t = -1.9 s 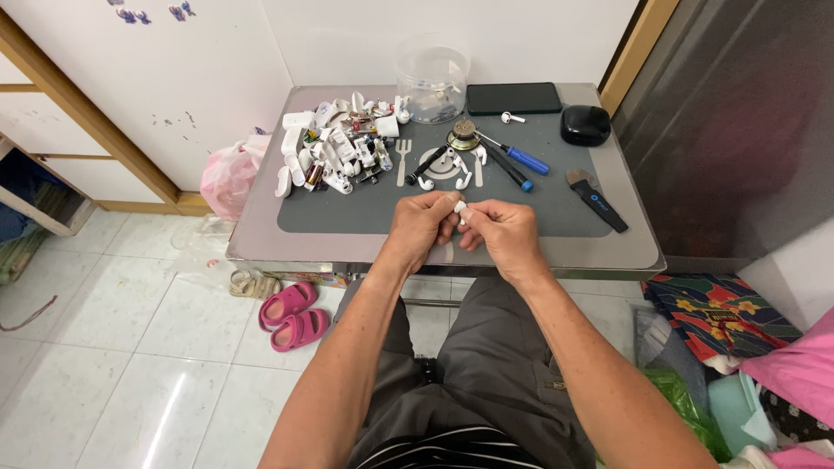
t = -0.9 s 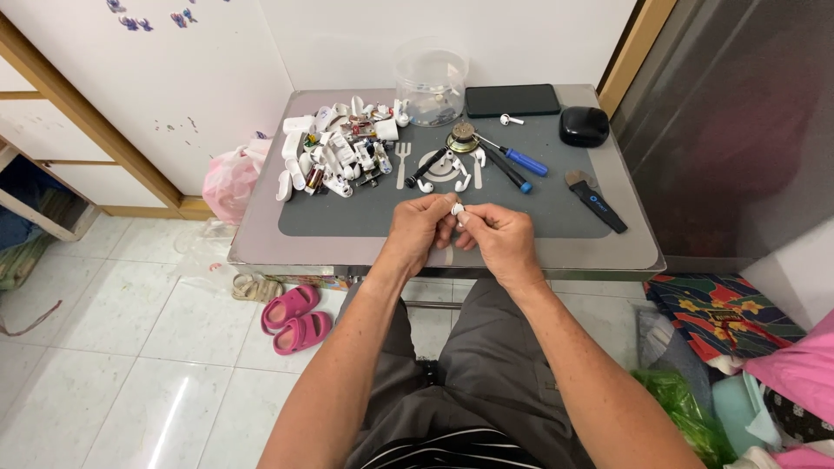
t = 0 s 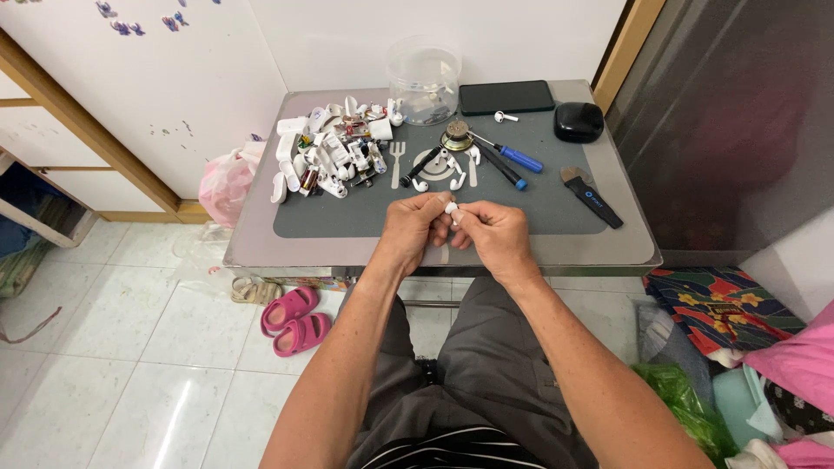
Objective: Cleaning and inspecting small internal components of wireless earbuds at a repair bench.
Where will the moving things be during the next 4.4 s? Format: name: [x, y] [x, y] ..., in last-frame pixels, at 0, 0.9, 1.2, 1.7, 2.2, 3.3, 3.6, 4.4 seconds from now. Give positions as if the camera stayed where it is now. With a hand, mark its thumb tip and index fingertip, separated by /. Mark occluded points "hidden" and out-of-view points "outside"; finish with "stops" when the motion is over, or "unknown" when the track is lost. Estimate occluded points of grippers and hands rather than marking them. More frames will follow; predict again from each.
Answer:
left hand: [448, 197]/[455, 204] [441, 198]/[447, 189] [443, 200]/[445, 189] [457, 209]/[452, 188] [461, 219]/[459, 193] [460, 218]/[461, 198] [458, 216]/[455, 193] [455, 201]/[454, 196]

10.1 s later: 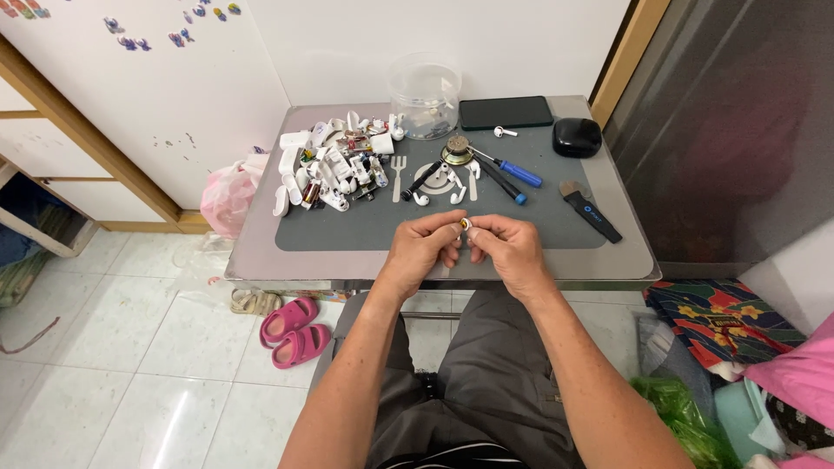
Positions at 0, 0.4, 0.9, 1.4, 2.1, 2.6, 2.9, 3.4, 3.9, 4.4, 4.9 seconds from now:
left hand: [458, 229]/[462, 213] [462, 230]/[465, 213] [463, 240]/[463, 215] [450, 231]/[446, 205] [450, 221]/[453, 217] [454, 223]/[455, 216] [453, 222]/[456, 217] [453, 220]/[459, 226] [467, 214]/[473, 213] [469, 207]/[477, 216] [468, 217]/[470, 211]

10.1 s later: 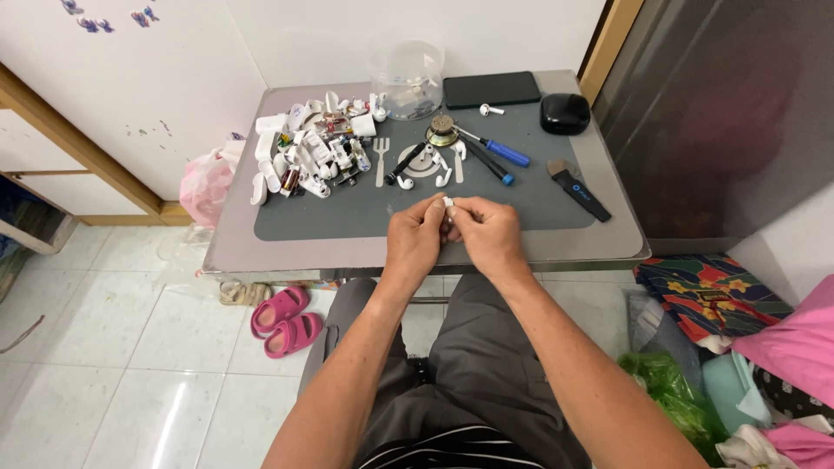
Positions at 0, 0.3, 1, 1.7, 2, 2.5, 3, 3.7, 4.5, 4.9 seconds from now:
right hand: [451, 210]/[445, 205] [455, 210]/[449, 204] [461, 202]/[454, 205] [454, 195]/[460, 212] [447, 191]/[450, 206] [450, 194]/[452, 202] [448, 196]/[446, 199] [446, 203]/[443, 201] stops

